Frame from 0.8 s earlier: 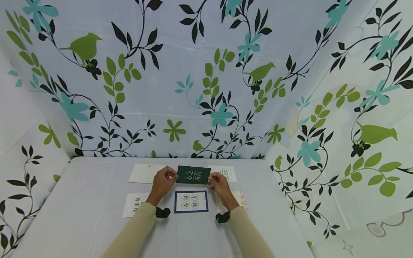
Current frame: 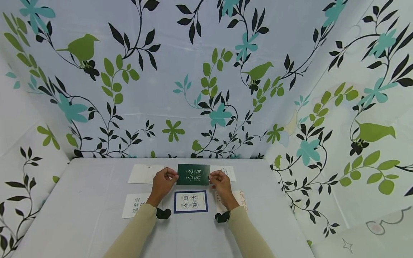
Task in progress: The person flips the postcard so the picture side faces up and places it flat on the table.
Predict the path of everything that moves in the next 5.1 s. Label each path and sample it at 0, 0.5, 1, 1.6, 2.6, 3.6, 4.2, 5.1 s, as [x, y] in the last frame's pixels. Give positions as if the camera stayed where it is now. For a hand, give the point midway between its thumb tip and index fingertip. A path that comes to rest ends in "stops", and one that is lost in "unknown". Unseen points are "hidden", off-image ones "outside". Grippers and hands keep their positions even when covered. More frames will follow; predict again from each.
right hand: [207, 175] [206, 175] [204, 174] [204, 174] [204, 176] [204, 178] [203, 180] [201, 181]

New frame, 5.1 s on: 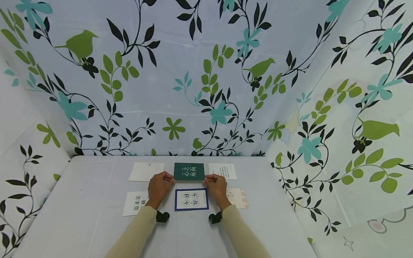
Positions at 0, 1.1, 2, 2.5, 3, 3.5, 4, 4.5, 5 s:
left hand: [170, 179] [170, 180] [169, 182] [166, 180] [161, 178] [155, 178] [150, 179] [145, 178] [141, 178]
right hand: [202, 179] [200, 179] [200, 180] [197, 178] [193, 178] [188, 178] [184, 178] [181, 178] [177, 179]

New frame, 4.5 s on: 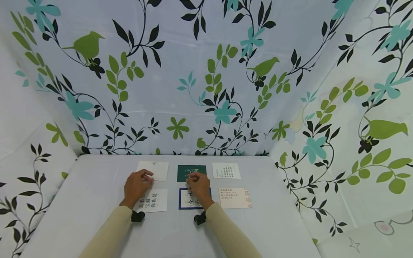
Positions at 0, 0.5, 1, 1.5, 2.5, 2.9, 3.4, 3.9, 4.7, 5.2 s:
left hand: [149, 177] [145, 176] [140, 176] [137, 176] [133, 174] stops
right hand: [184, 177] [181, 178] [177, 177] [173, 176] [166, 175] [163, 175] [162, 174] [166, 173] stops

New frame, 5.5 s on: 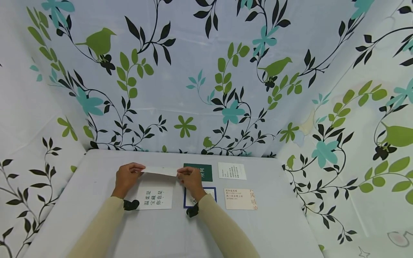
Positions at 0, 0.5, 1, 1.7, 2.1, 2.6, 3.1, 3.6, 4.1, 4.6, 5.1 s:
left hand: [141, 169] [142, 169] [142, 169] [141, 169] [141, 169] [142, 170] [144, 174] [144, 175] [144, 175] [143, 176] [150, 174]

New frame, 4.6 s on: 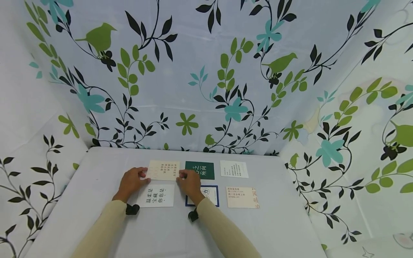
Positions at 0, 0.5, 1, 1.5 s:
left hand: [145, 174] [152, 172] [166, 173] [175, 177]

